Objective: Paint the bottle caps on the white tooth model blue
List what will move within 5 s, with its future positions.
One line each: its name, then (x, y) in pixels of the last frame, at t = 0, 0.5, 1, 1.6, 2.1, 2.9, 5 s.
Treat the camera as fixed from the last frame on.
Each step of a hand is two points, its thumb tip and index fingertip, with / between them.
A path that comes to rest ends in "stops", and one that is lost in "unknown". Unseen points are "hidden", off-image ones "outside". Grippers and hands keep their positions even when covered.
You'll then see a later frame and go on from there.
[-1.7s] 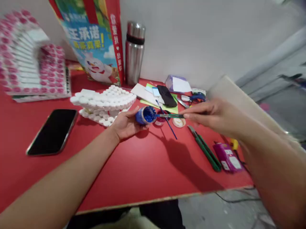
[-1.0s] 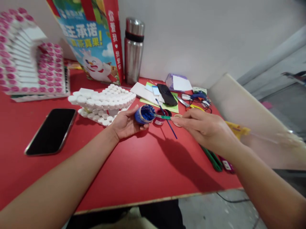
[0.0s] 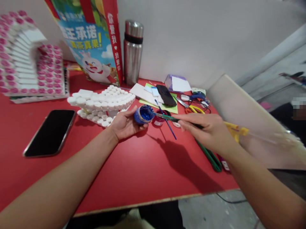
small jar of blue paint: (144, 115) (144, 115) (144, 114) (146, 114) (145, 115) (145, 115) (155, 114)
slim green craft knife: (173, 119) (175, 121) (181, 117) (185, 110) (199, 94) (184, 82) (288, 42)
white tissue: (180, 85) (180, 85) (180, 85) (180, 85) (180, 85) (180, 85) (189, 115)
left hand: (137, 107)/(147, 109) (137, 107)/(146, 109) (137, 107)/(147, 109) (138, 109)/(148, 107) (146, 127)/(151, 113) (150, 122)/(144, 107) (153, 90)/(182, 111)
right hand: (181, 121)/(171, 118) (180, 122)/(176, 120) (188, 118)/(183, 115) (192, 114)/(183, 108) (201, 104)/(198, 98) (184, 88)/(182, 87) (221, 87)/(233, 93)

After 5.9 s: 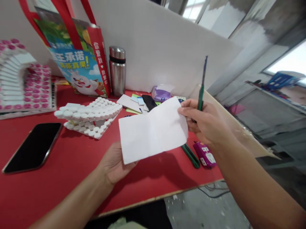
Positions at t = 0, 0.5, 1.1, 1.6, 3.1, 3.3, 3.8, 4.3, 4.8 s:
slim green craft knife: (202, 91) (145, 87) (140, 113) (138, 115) (138, 122) (138, 122) (143, 114) (138, 113) (145, 110)
white tissue: (153, 132) (131, 113) (126, 115) (122, 110) (114, 112) (114, 112) (114, 108) (128, 118) (134, 119)
left hand: (139, 137)/(144, 130) (134, 110)/(135, 99) (122, 112)/(128, 109) (107, 106)/(121, 101) (127, 118)/(118, 105) (127, 119)/(118, 105) (122, 114)/(114, 98) (134, 124)/(132, 120) (132, 116)/(129, 113)
right hand: (176, 110)/(184, 111) (129, 99)/(136, 104) (145, 116)/(145, 121) (142, 119)/(142, 121) (139, 123)/(139, 128) (140, 123)/(139, 127) (150, 118)/(150, 121) (130, 127)/(142, 119) (138, 119)/(141, 123)

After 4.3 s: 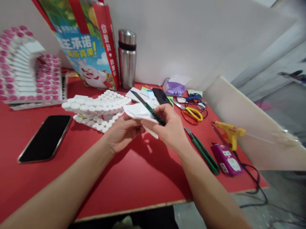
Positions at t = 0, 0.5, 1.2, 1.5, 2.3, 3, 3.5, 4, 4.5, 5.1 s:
slim green craft knife: (150, 109) (159, 104) (167, 103) (166, 100) (171, 99) (170, 105) (149, 110) (149, 113) (150, 117) (155, 111)
white tissue: (140, 114) (149, 116) (149, 120) (148, 118) (150, 119) (147, 120) (131, 106) (133, 103) (130, 107) (136, 105)
left hand: (145, 120)/(142, 116) (143, 111)/(139, 108) (139, 106)/(142, 106) (145, 112)/(147, 114) (145, 128)/(145, 124) (151, 124)/(146, 112) (134, 107)/(130, 108) (136, 110)/(132, 109) (140, 110)/(132, 113) (134, 103)/(128, 106)
right hand: (141, 124)/(154, 115) (151, 115)/(152, 119) (155, 115)/(160, 115) (158, 111)/(163, 113) (160, 110)/(164, 111) (158, 114)/(158, 107) (152, 116)/(156, 126) (151, 118)/(152, 126) (151, 120)/(151, 125) (160, 116)/(159, 125)

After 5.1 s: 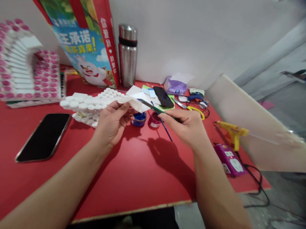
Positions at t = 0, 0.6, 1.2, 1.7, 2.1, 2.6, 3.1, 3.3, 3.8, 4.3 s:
slim green craft knife: (157, 110) (152, 111) (157, 115) (153, 116) (156, 116) (156, 113) (155, 114) (159, 113) (157, 109) (153, 113)
left hand: (134, 102)/(129, 104) (135, 107)/(132, 106) (137, 106)/(133, 108) (133, 110)/(133, 115) (127, 109)/(128, 114) (136, 107)/(135, 108) (136, 108)/(135, 107) (134, 107)/(132, 105) (135, 109)/(135, 108) (138, 107)/(134, 108)
right hand: (161, 115)/(160, 124) (156, 116)/(158, 127) (158, 117)/(159, 127) (155, 119)/(156, 127) (160, 119)/(162, 129) (161, 117)/(163, 128) (159, 118)/(160, 128) (163, 117)/(163, 127) (163, 113)/(157, 108) (159, 116)/(155, 110)

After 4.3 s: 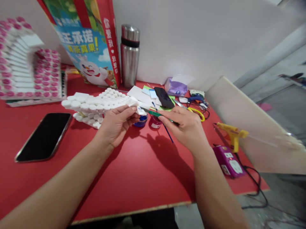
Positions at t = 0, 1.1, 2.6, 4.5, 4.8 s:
slim green craft knife: (155, 114) (157, 117) (181, 100) (208, 128) (209, 128)
white tissue: (136, 106) (137, 110) (143, 111) (158, 153) (158, 153)
left hand: (140, 108)/(136, 109) (140, 109)/(134, 117) (142, 112)/(137, 113) (157, 141)/(152, 146) (157, 141)/(153, 146)
right hand: (161, 117)/(157, 111) (164, 121)/(161, 118) (180, 108)/(177, 103) (217, 117)/(216, 120) (250, 113)/(257, 111)

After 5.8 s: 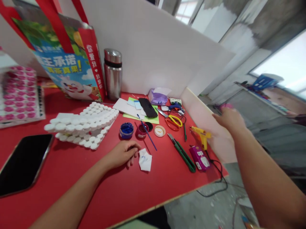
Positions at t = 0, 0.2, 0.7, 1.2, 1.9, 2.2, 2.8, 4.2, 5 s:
thin blue paintbrush: (147, 132) (147, 132) (146, 129) (158, 119) (159, 119) (159, 119) (150, 118) (143, 121) (143, 121)
small jar of magenta paint: (142, 130) (142, 130) (142, 130) (142, 131) (146, 130) (143, 125) (116, 122) (118, 121) (120, 123)
left hand: (141, 150)/(139, 152) (143, 149)/(138, 153) (138, 132)/(134, 127) (142, 136)/(142, 118) (149, 132)/(148, 114) (146, 129)/(145, 108) (124, 126)/(116, 105) (120, 124)/(118, 116) (118, 125)/(120, 118)

